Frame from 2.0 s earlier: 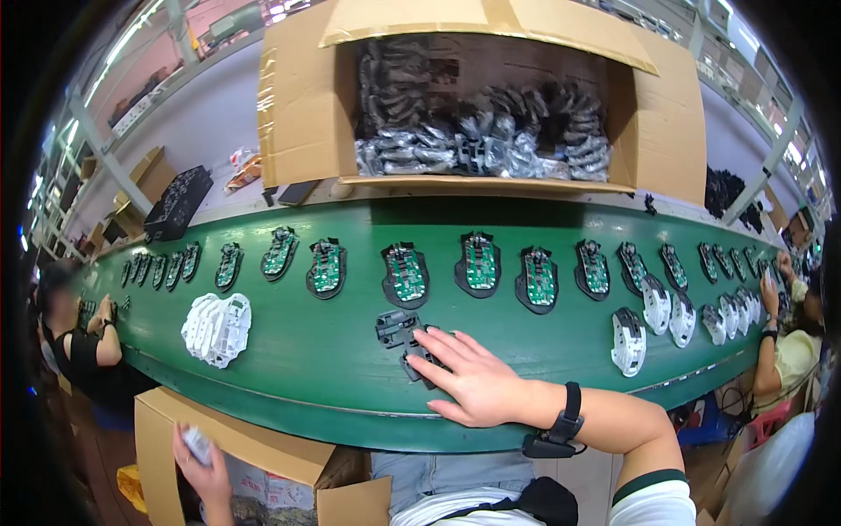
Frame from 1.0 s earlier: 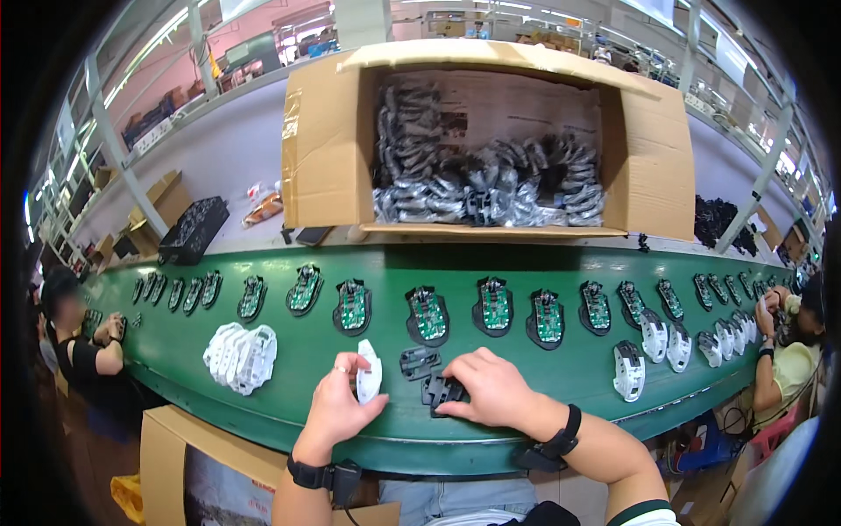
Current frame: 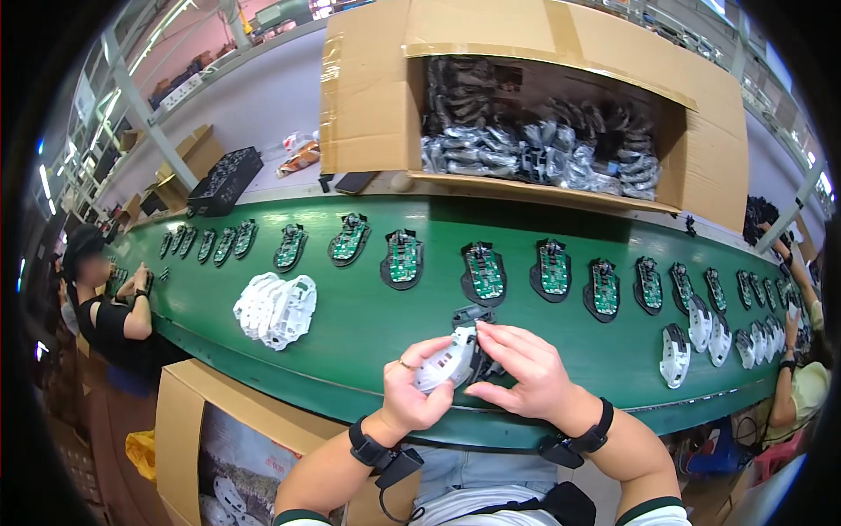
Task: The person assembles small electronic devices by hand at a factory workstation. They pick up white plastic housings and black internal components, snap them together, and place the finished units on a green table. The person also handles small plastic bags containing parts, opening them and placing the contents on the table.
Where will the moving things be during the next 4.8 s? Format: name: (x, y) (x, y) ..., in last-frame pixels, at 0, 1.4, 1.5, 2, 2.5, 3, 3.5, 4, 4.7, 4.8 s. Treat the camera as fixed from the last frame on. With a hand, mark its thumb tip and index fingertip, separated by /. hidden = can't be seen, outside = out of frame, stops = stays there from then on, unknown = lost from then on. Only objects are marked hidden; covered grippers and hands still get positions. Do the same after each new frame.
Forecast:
white plastic mouse housing: (447, 362) (452, 376) (433, 378) (445, 386) (593, 336) stops
white plastic mouse housing: hidden hidden hidden hidden hidden (304, 305) (360, 313) (415, 322) (427, 343) (434, 352)
black plastic button piece: (481, 358) (470, 378) (457, 377) (471, 382) (606, 314) stops
black plastic button piece: (504, 353) (504, 353) (504, 353) (504, 353) (504, 353) (484, 376) (527, 338) (521, 333) (493, 337) (465, 351)
black plastic button piece: (470, 317) (470, 317) (470, 317) (470, 317) (470, 317) (460, 344) (479, 347) stops
left hand: (444, 380)/(445, 337) (459, 383)/(454, 352) (445, 386)/(438, 357) (446, 378)/(444, 376) (356, 306)/(325, 271) (353, 302)/(340, 289) (375, 322)/(348, 290) (410, 347)/(412, 295) (438, 360)/(428, 313) (443, 368)/(437, 321)
right hand: (473, 388)/(482, 335) (447, 395)/(456, 347) (449, 399)/(453, 347) (463, 399)/(458, 383) (581, 284)/(584, 266) (475, 389)/(456, 345) (531, 326)/(534, 327) (520, 343)/(532, 312) (488, 371)/(493, 309) (461, 386)/(466, 321)

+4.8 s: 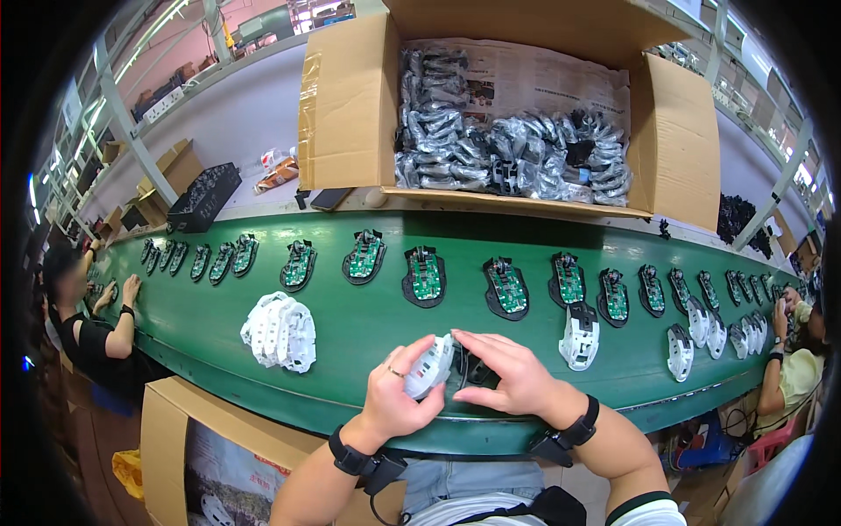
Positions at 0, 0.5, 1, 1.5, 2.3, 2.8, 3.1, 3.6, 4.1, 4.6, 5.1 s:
white plastic mouse housing: (428, 367) (422, 377) (413, 381) (421, 371) (432, 384) (432, 382) (439, 385) (427, 400) (412, 407) (397, 412) (405, 407)
black plastic button piece: (461, 364) (451, 373) (437, 383) (432, 382) (458, 376) (451, 370) (452, 371) (448, 385) (426, 418) (417, 413) (419, 383)
left hand: (438, 382)/(431, 336) (438, 393)/(430, 348) (424, 399)/(413, 356) (394, 389)/(392, 357) (423, 383)/(428, 354) (419, 378)/(422, 353) (422, 374)/(428, 352) (430, 403)/(427, 368) (413, 424)/(404, 397) (404, 415)/(395, 393) (393, 375)/(410, 353)
right hand: (457, 400)/(460, 334) (443, 398)/(450, 336) (414, 413)/(427, 362) (397, 407)/(405, 367) (446, 411)/(457, 343) (452, 403)/(453, 340) (451, 403)/(452, 334) (437, 425)/(441, 369) (432, 425)/(429, 386) (428, 424)/(426, 402) (416, 393)/(406, 369)

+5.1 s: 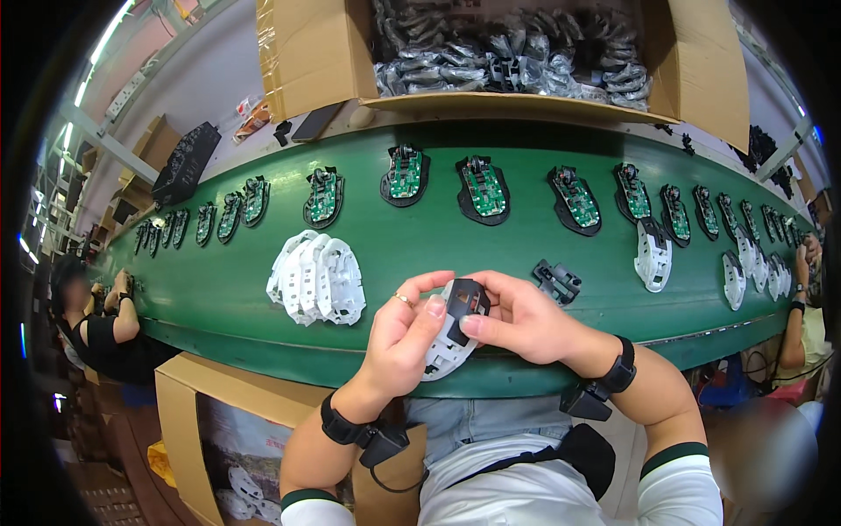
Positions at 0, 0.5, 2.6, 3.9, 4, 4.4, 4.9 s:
white plastic mouse housing: (448, 335) (441, 312) (625, 280) stops
white plastic mouse housing: hidden hidden (362, 288) (422, 303) (429, 306) (422, 312) (427, 324)
black plastic button piece: (467, 308) (472, 302) (615, 254) stops
black plastic button piece: (557, 281) (557, 281) (514, 276) (458, 299) (460, 302) (442, 304) (450, 316)
left hand: (436, 301)/(450, 273) (456, 318)/(448, 284) (380, 282)/(340, 265) (438, 315)/(414, 284) (444, 317)/(420, 285) (436, 323)/(420, 294) (442, 329)/(424, 299)
right hand: (464, 321)/(447, 292) (457, 341)/(455, 286) (499, 302)/(504, 250) (458, 335)/(456, 275) (456, 332)/(458, 275) (446, 342)/(444, 278) (435, 349)/(441, 295)

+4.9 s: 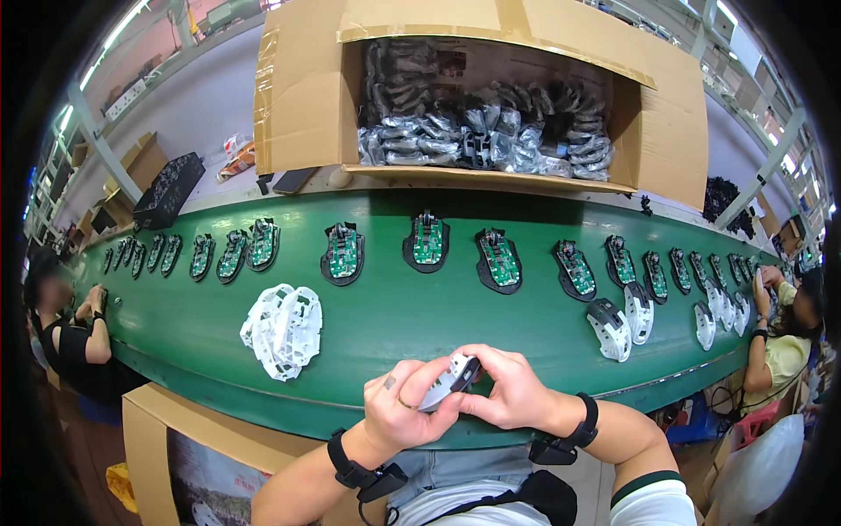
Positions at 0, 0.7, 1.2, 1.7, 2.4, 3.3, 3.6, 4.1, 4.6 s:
white plastic mouse housing: (444, 383) (419, 361) (555, 341) stops
white plastic mouse housing: hidden hidden hidden (284, 293) (272, 297) (331, 320) (359, 339) (357, 342) (334, 335)
black plastic button piece: (467, 375) (442, 373) (550, 316) stops
black plastic button piece: hidden hidden hidden hidden (451, 197) (433, 321) (439, 324) (470, 318) (455, 320)
black plastic button piece: hidden hidden hidden hidden (450, 208) (436, 347) (430, 348) (437, 352) (437, 352)
black plastic button piece: hidden hidden hidden hidden (451, 189) (431, 297) (441, 294) (472, 303) (473, 302)
left hand: (457, 387)/(445, 359) (429, 381)/(420, 364) (329, 312)/(307, 291) (326, 307)/(312, 292) (303, 301)/(292, 276) (343, 326)/(314, 278) (370, 346)/(358, 305) (363, 358)/(367, 335) (341, 339)/(324, 304)
right hand: (449, 406)/(453, 356) (455, 383)/(450, 371) (498, 215)/(505, 178) (480, 158)/(481, 129) (461, 213)/(465, 169) (465, 312)/(462, 284) (435, 340)/(431, 314) (458, 319)/(469, 289) (449, 329)/(446, 296)

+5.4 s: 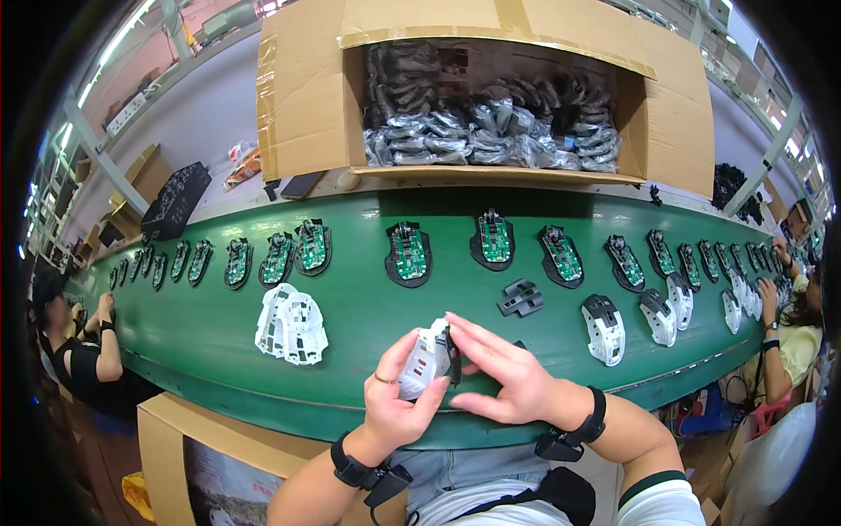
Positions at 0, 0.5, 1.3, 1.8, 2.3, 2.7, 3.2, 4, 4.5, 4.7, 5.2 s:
white plastic mouse housing: (423, 360) (419, 368) (414, 391) (398, 370) (390, 370) (402, 388) (394, 388) (402, 333) (538, 332) (578, 330) (578, 330)
white plastic mouse housing: hidden hidden hidden hidden hidden hidden hidden hidden (287, 308) (319, 321) (317, 332)
black plastic button piece: (453, 356) (451, 362) (446, 390) (427, 367) (420, 366) (432, 382) (425, 384) (437, 334) (569, 308) stops
black plastic button piece: (519, 347) (519, 347) (519, 347) (519, 347) (519, 347) (519, 347) (519, 347) (519, 347) (519, 347) (484, 362) (393, 378)
black plastic button piece: (520, 299) (520, 299) (520, 299) (520, 299) (520, 299) (520, 299) (520, 299) (520, 299) (520, 299) (520, 297) (382, 315)
left hand: (442, 380)/(413, 328) (434, 386)/(411, 336) (427, 414)/(422, 363) (403, 383)/(394, 347) (403, 382)/(389, 346) (418, 403)/(407, 360) (411, 400)/(397, 362) (358, 355)/(329, 308) (306, 331)/(292, 294) (336, 340)/(309, 292) (334, 351)/(298, 322)
right hand: (458, 400)/(451, 333) (451, 393)/(448, 333) (440, 427)/(431, 332) (427, 402)/(439, 329) (415, 403)/(429, 333) (416, 420)/(413, 356) (402, 403)/(407, 358) (460, 336)/(454, 319) (547, 306)/(572, 272) (464, 358)/(492, 305) (418, 396)/(395, 350)

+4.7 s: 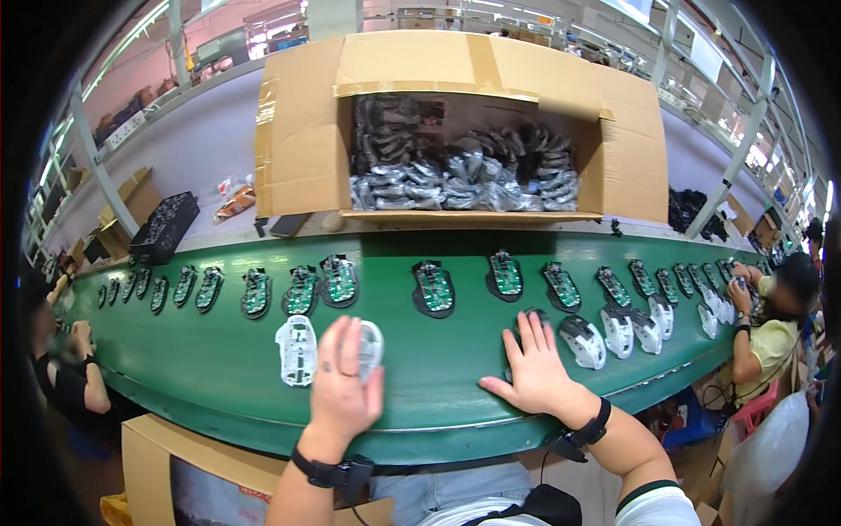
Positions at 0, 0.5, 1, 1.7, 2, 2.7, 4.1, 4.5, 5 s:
white plastic mouse housing: (364, 348) (361, 359) (347, 361) (371, 377) (383, 393) (389, 406) (503, 352) stops
white plastic mouse housing: (297, 350) (297, 350) (297, 350) (297, 350) (297, 350) (297, 350) (338, 355) (311, 372) (325, 383)
black plastic button piece: (515, 375) (445, 396) (473, 352) (440, 365) (410, 386) (413, 395) (498, 329) stops
black plastic button piece: (531, 322) (417, 343) (417, 343) (417, 343) (417, 343) (417, 343) (417, 362) (393, 381) (389, 405)
left hand: (372, 369)/(354, 320) (370, 380)/(342, 350) (348, 364)/(331, 338) (381, 392)/(366, 354) (397, 410)/(382, 367) (412, 422)/(396, 380) (351, 382)/(345, 350) (333, 382)/(319, 357) (342, 376)/(321, 335)
right hand: (485, 381)/(505, 333) (451, 416)/(429, 376) (458, 370)/(475, 329) (439, 394)/(437, 341) (411, 419)/(407, 358) (400, 427)/(401, 391) (416, 387)/(404, 353) (398, 409)/(384, 356) (401, 435)/(374, 367)

